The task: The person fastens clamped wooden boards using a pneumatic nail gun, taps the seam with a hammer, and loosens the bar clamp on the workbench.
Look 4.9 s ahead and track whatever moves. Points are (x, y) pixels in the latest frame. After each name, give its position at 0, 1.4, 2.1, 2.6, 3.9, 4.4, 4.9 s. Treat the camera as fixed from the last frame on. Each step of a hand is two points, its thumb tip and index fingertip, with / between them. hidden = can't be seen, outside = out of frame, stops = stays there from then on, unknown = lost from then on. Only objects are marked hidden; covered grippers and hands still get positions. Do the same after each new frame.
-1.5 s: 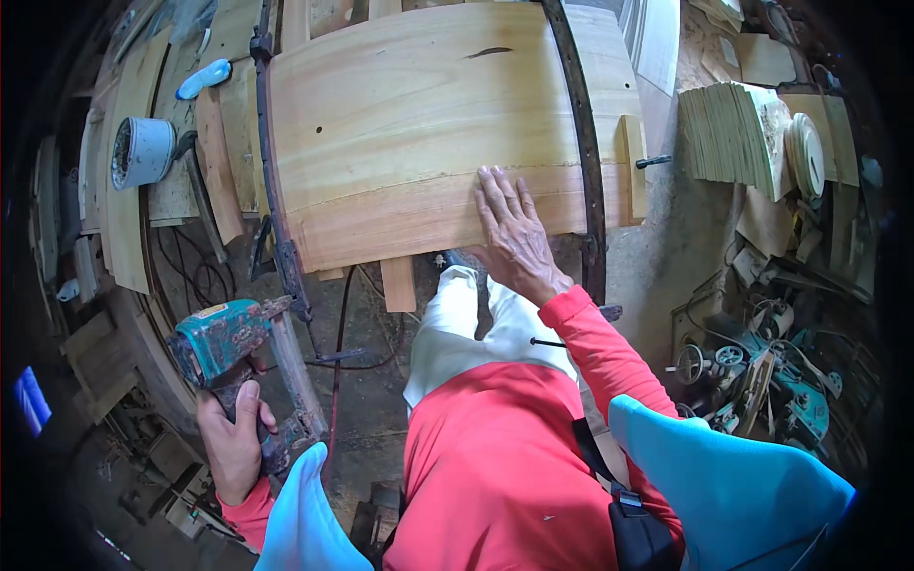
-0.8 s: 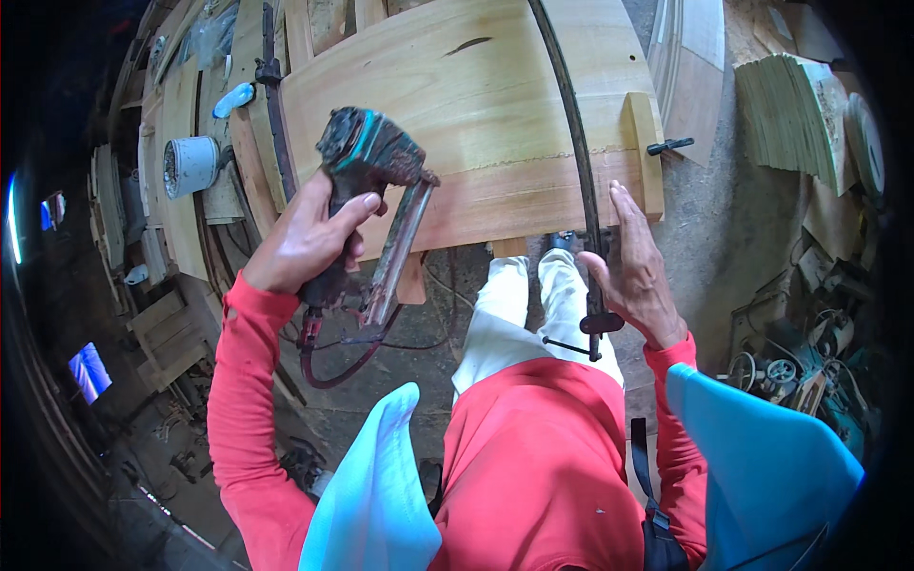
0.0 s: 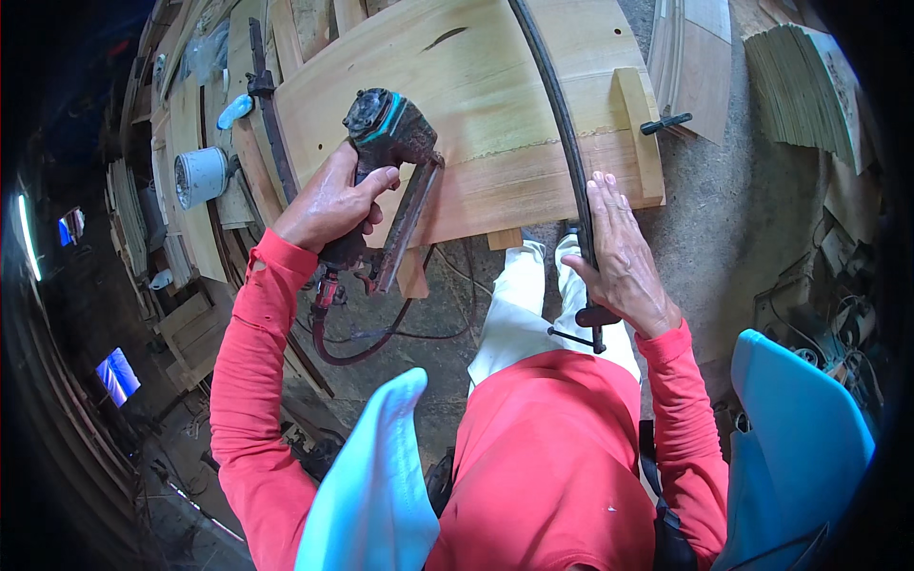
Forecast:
teal pneumatic nail gun: (388, 154) (394, 126) (347, 200) (392, 270) (382, 274) (369, 211) (374, 177)
left hand: (396, 169)/(387, 168) (398, 147)/(384, 147) (357, 223)/(351, 221) (399, 306)/(386, 273) (398, 303)/(392, 293) (382, 226)/(378, 216) (391, 194)/(388, 187)

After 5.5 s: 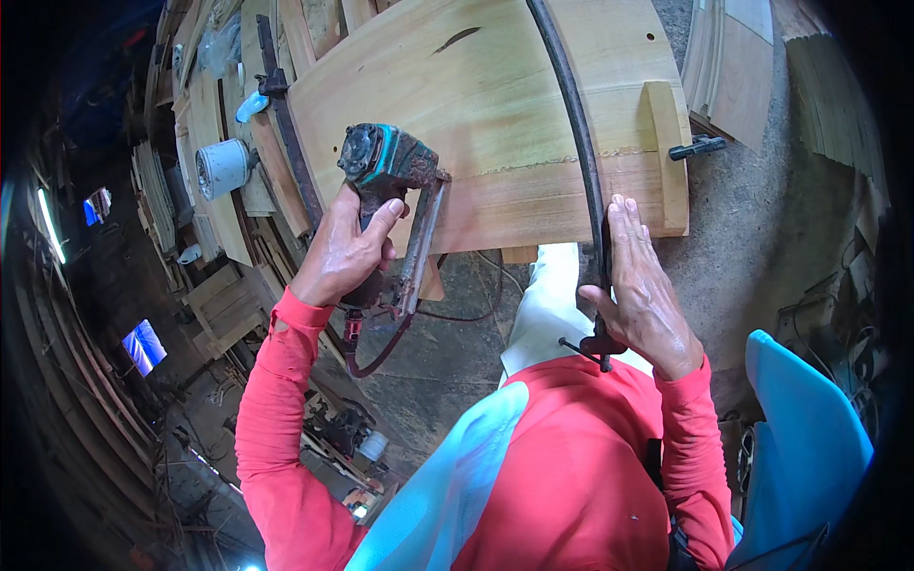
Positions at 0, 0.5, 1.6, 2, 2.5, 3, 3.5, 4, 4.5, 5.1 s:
teal pneumatic nail gun: (386, 183) (385, 174) (341, 196) (347, 295) (370, 318) (317, 340) (327, 349) (326, 360) (350, 332) (359, 328)
left hand: (400, 200)/(396, 195) (399, 196)/(394, 190) (354, 214)/(350, 218) (356, 314)/(352, 302) (384, 339)/(377, 325) (296, 361)/(318, 334) (306, 365)/(327, 341) (308, 379)/(326, 360) (327, 360)/(346, 310) (333, 362)/(354, 313)

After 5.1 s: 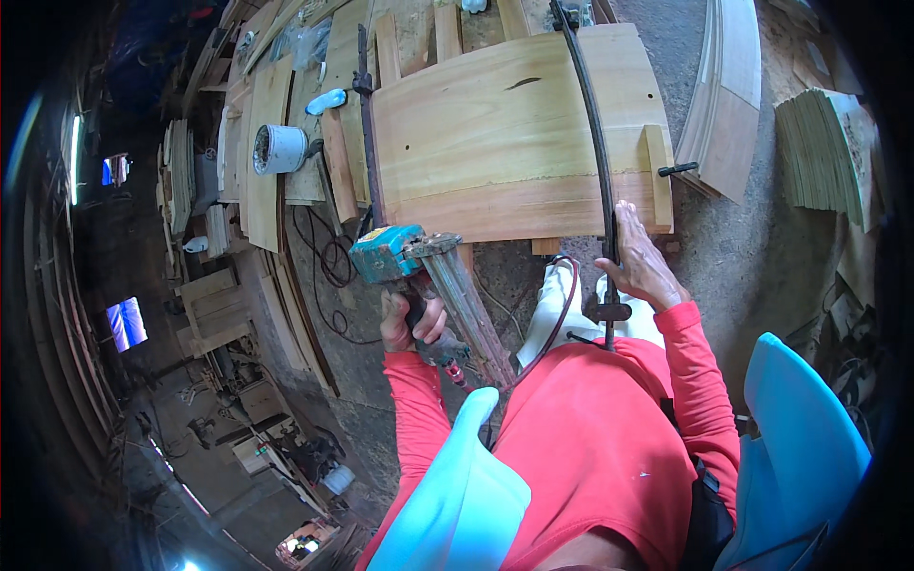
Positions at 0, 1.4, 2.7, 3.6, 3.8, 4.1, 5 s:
teal pneumatic nail gun: (417, 274) (438, 300) (419, 240) (527, 165) (550, 152) stops
left hand: (386, 300)/(414, 262) (447, 313)/(444, 313) (426, 252)/(420, 251) (526, 186)/(521, 175) (552, 175)/(548, 163) stops

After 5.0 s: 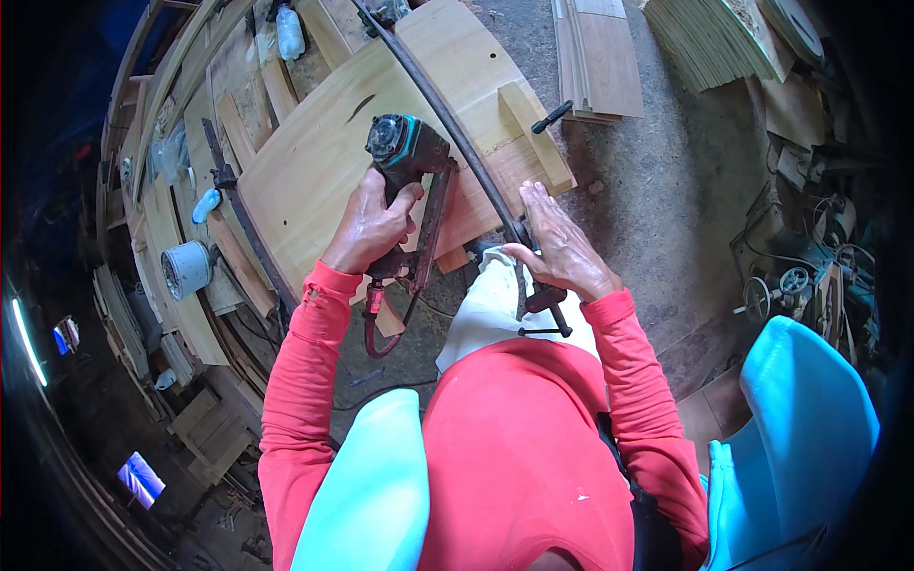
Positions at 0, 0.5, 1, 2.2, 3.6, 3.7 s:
teal pneumatic nail gun: (407, 167) (436, 237) (444, 241) (448, 232) (460, 230) (462, 230)
left hand: (418, 187)/(413, 181) (413, 271)/(407, 227) (417, 275)/(423, 225) (416, 268)/(424, 218) (434, 260)/(435, 223) (433, 260)/(435, 223)
right hand: (506, 249)/(527, 187) (502, 253)/(525, 192) (507, 260)/(527, 195) (510, 263)/(528, 195) (518, 267)/(530, 193) (518, 267)/(530, 193)

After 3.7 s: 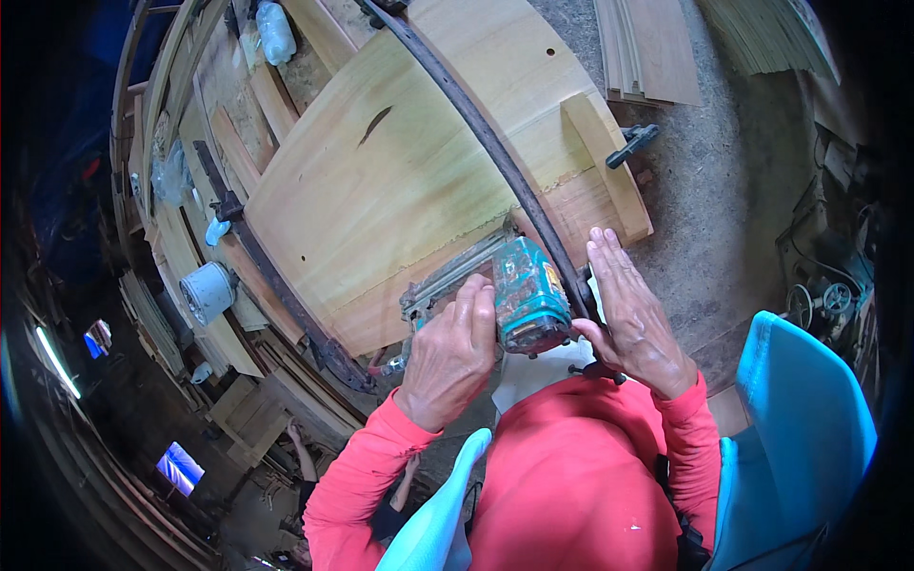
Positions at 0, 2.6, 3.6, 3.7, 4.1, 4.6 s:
left hand: (480, 323)/(482, 285) (488, 337)/(487, 288) (476, 325)/(482, 285) (475, 325)/(482, 286) (459, 334)/(479, 278) (479, 324)/(485, 290)

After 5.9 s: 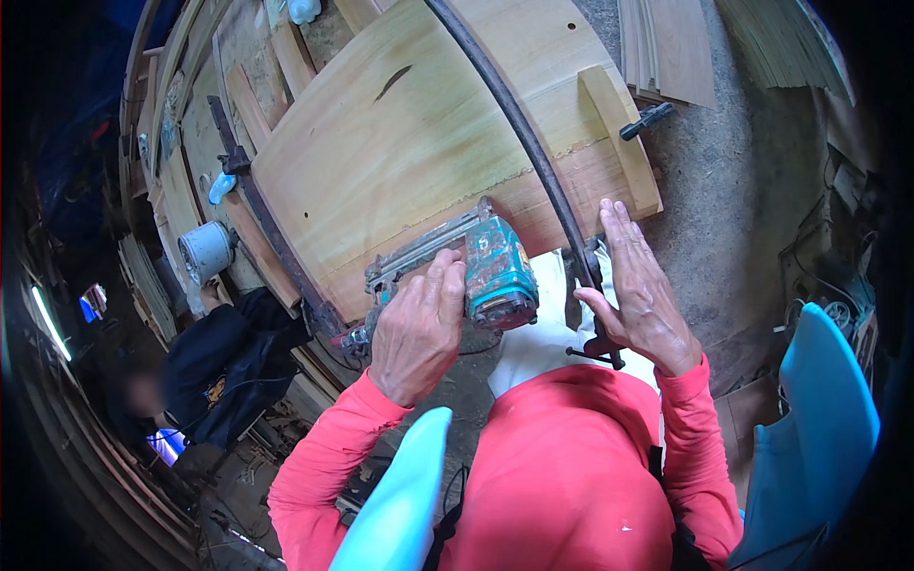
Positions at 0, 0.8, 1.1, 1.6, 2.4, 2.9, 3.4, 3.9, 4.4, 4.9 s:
teal pneumatic nail gun: (481, 268) (478, 280) (463, 286) (449, 306) (374, 376) (287, 395) (271, 383) (278, 388) (282, 392) (279, 377)
left hand: (453, 299)/(455, 260) (451, 310)/(453, 275) (437, 317)/(436, 282) (427, 337)/(422, 300) (387, 407)/(349, 383) (301, 407)/(297, 403) (281, 394)/(279, 387) (289, 398)/(286, 389) (297, 398)/(292, 390) (289, 386)/(288, 380)
right hand: (580, 291)/(610, 206) (584, 289)/(609, 206) (585, 290)/(611, 206) (592, 284)/(608, 204) (602, 257)/(611, 186) (439, 284)/(404, 236) (445, 292)/(419, 242) (460, 287)/(434, 252) (437, 284)/(400, 246) (410, 290)/(382, 260)

